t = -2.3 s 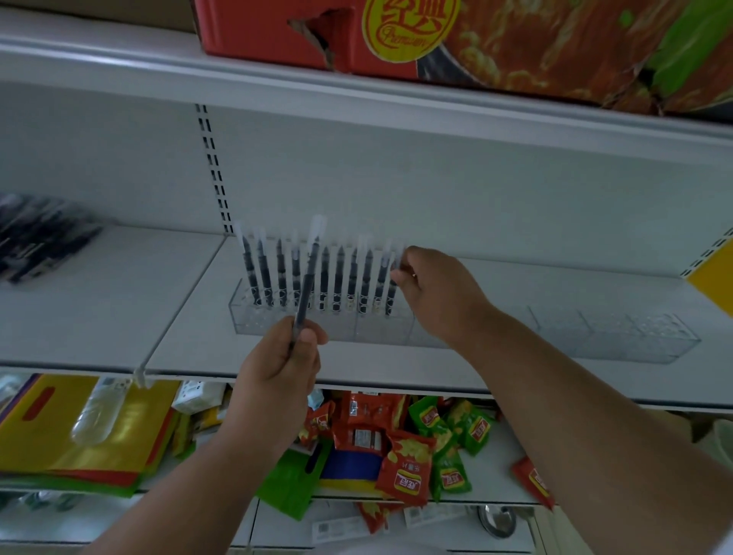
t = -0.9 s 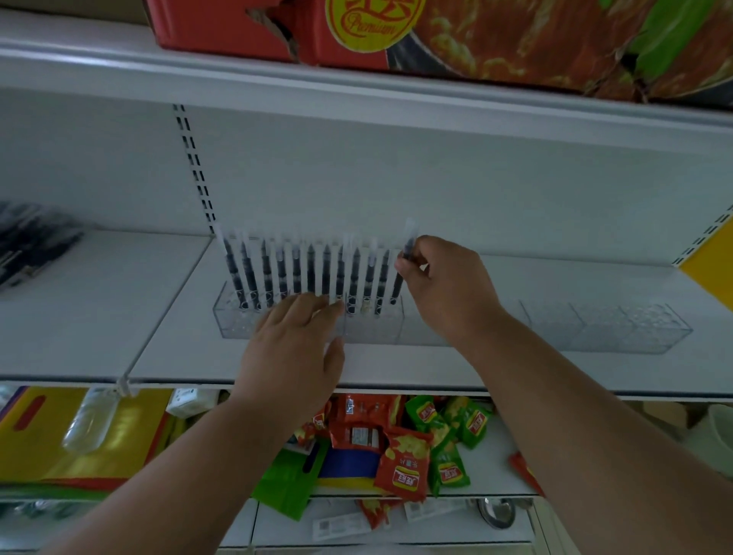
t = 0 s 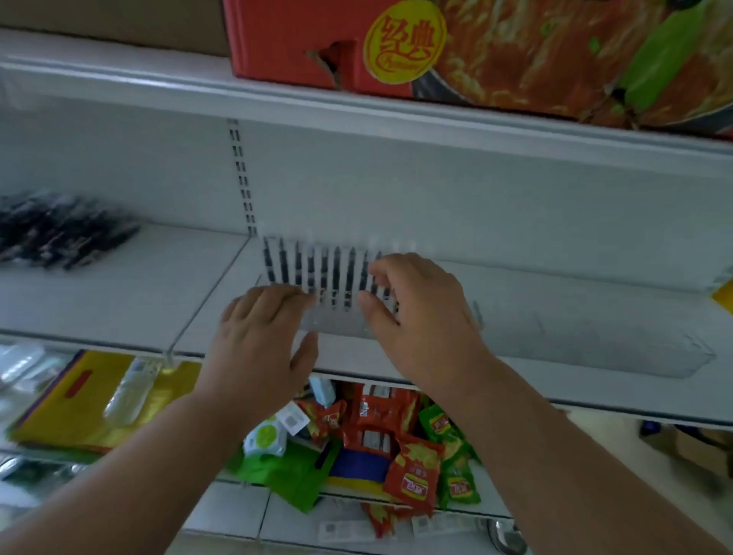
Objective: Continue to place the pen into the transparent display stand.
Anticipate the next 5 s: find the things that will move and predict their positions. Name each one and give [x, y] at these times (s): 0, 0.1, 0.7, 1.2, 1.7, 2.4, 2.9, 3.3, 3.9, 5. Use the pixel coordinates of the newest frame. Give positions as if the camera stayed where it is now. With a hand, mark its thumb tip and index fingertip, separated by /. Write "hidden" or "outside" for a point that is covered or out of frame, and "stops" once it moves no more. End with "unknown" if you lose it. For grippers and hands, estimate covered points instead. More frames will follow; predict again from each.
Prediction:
black pen with clear cap: hidden outside outside outside outside outside outside outside outside [450, 298]
black pen with clear cap: hidden hidden hidden hidden hidden hidden outside outside outside [300, 297]
black pen with clear cap: hidden hidden hidden hidden hidden hidden outside outside outside [296, 282]
left hand: [307, 335]/[302, 304] [258, 350]/[255, 322] outside outside outside outside outside outside outside [297, 325]/[288, 351]
right hand: [362, 293]/[370, 275] [316, 295]/[326, 277] outside outside outside outside outside outside outside [440, 294]/[439, 303]

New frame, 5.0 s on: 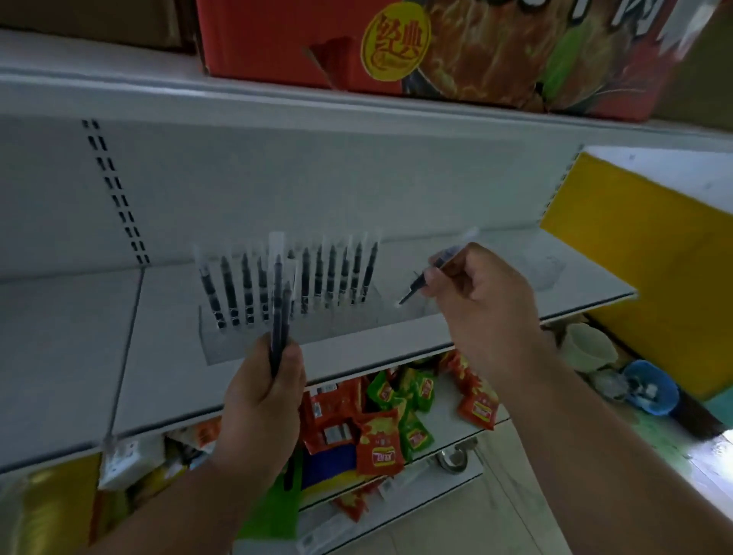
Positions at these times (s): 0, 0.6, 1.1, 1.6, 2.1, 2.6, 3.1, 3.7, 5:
black pen with clear cap: [435, 269] [389, 236] [378, 267] stops
black pen with clear cap: [286, 311] [311, 308] [308, 294] [391, 274] [404, 243] [391, 265] stops
black pen with clear cap: [277, 298] [339, 285] [330, 268] [417, 258] [367, 280] [370, 281] [457, 251] [429, 253] [451, 275]
left hand: [291, 341]/[297, 370] [345, 338]/[344, 355] [333, 325]/[341, 340] [409, 309]/[410, 331] [361, 326]/[368, 341] [366, 328]/[369, 341] [412, 308]/[415, 318] [380, 316]/[361, 298] [243, 477]/[209, 456]
right hand: [430, 268]/[430, 276] [393, 229]/[401, 239] [377, 263]/[392, 267] [388, 277]/[392, 283] [411, 224]/[412, 234] [393, 249]/[406, 247] [444, 225]/[447, 239] [410, 240]/[412, 246] [275, 360]/[256, 310]

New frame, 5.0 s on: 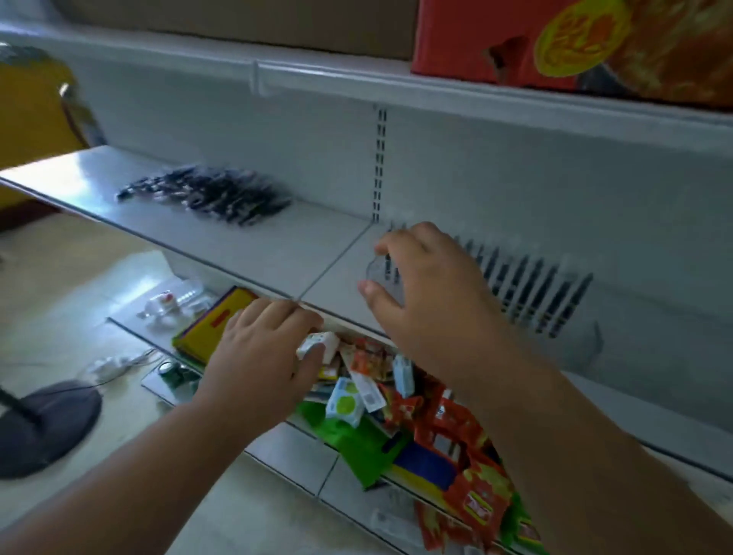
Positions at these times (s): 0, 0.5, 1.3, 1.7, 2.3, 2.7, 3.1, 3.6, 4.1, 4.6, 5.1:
black pen with clear cap: hidden hidden hidden hidden hidden [170, 160] [202, 178] [191, 178] [189, 265] [342, 366] [574, 363]
black pen with clear cap: hidden hidden hidden hidden hidden [150, 149] [118, 128] [121, 138] [206, 225] [310, 281] [448, 279]
black pen with clear cap: hidden hidden hidden hidden hidden hidden [110, 130] [116, 139] [204, 221] [309, 272] [443, 270]
left hand: [316, 346]/[314, 328] [60, 325]/[80, 312] [113, 205]/[122, 197] [142, 174]/[147, 175] [158, 175]/[152, 176] [142, 157]/[137, 169] [94, 149]/[103, 161] [108, 159]/[113, 160] [197, 244]/[201, 247] [298, 292]/[292, 313] [433, 294]/[424, 312]
right hand: [361, 277]/[375, 244] [54, 245]/[96, 219] [109, 153]/[135, 144] [135, 154]/[159, 151] [145, 157]/[167, 157] [165, 160]/[182, 159] [190, 185]/[207, 181] [179, 182]/[183, 178] [187, 263]/[171, 243] [335, 341]/[334, 346] [568, 350]/[568, 350]

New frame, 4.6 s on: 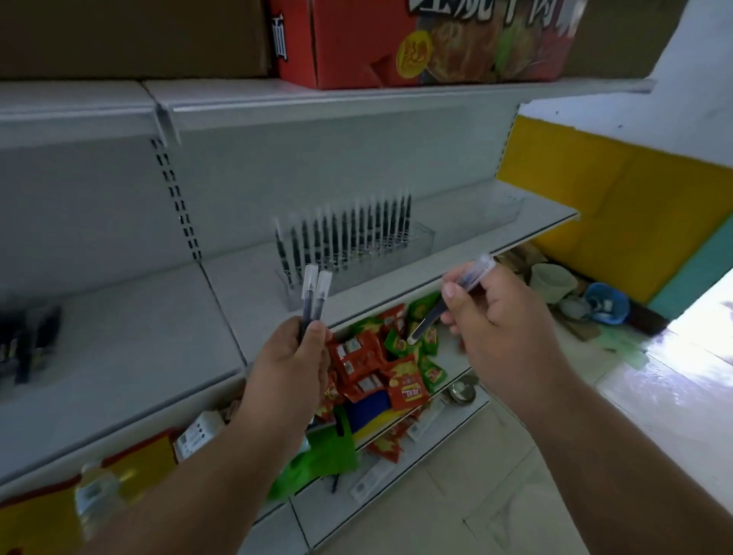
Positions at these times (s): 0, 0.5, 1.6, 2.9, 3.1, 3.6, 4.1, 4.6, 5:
black pen with clear cap: [449, 301] [475, 231] [423, 204] [417, 213] stops
black pen with clear cap: [320, 303] [382, 237] [404, 237] [288, 251] [286, 252] [288, 247] stops
black pen with clear cap: [308, 300] [373, 234] [397, 236] [231, 304] [237, 300] [273, 278] [324, 221] [306, 238] [302, 244]
left hand: [312, 323]/[327, 340] [377, 253]/[389, 266] [407, 258]/[426, 258] [240, 330]/[263, 328] [243, 324]/[267, 324] [277, 297]/[298, 298] [313, 286]/[297, 277] [316, 293]/[303, 280] [312, 301]/[301, 281]
right hand: [449, 284]/[445, 290] [477, 222]/[476, 222] [431, 207]/[434, 207] [283, 232]/[291, 235] [282, 229]/[292, 235] [278, 244]/[288, 253] [329, 193]/[326, 196] [301, 216]/[303, 220] [296, 218]/[301, 225]

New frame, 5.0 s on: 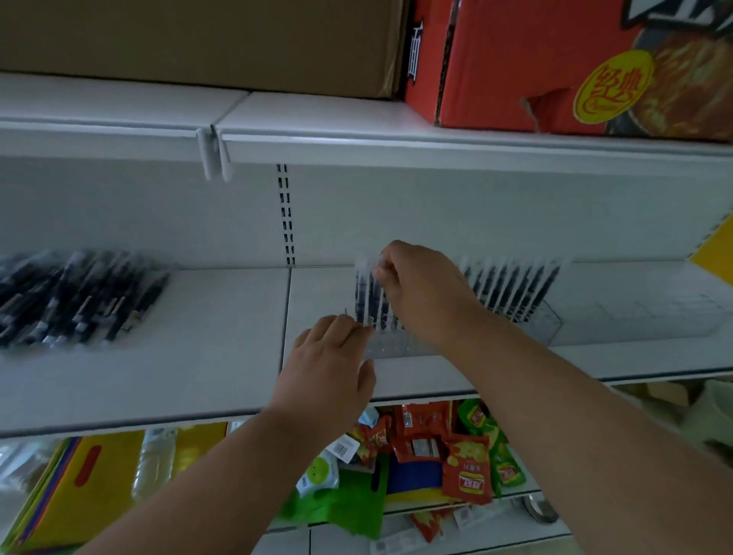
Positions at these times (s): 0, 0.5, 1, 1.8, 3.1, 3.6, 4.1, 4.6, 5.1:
left hand: [366, 364]/[365, 334] [360, 368]/[364, 329] [287, 465]/[272, 442] outside outside outside outside outside outside
right hand: [378, 264]/[382, 273] [380, 287]/[394, 282] [317, 358]/[314, 321] outside outside outside outside outside outside

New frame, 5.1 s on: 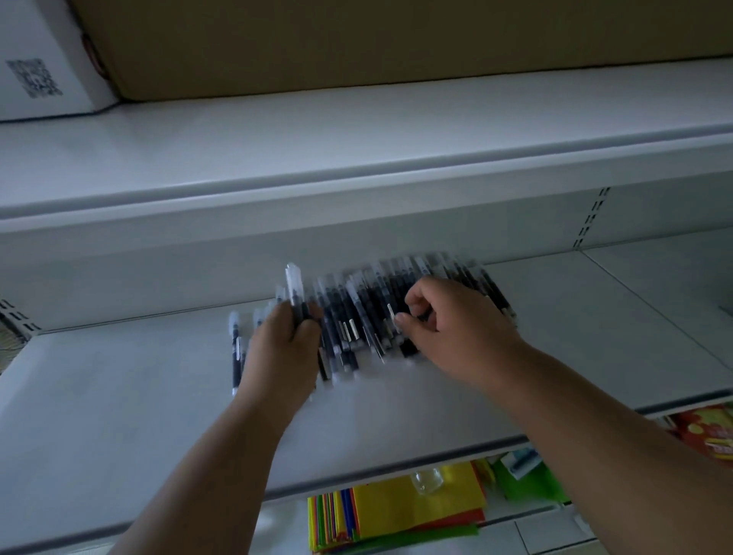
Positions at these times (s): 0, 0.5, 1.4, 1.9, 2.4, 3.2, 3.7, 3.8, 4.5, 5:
black pen with clear cap: hidden [348, 310] outside outside outside outside stops
black pen with clear cap: [299, 303] [279, 336] outside outside outside outside outside outside outside outside
black pen with clear cap: [292, 301] [268, 344] outside outside outside outside outside outside outside outside
left hand: [310, 319]/[323, 322] [287, 369]/[293, 378] outside outside outside outside outside outside outside outside
right hand: [395, 315]/[408, 307] [375, 329]/[379, 325] outside outside outside outside outside outside outside outside

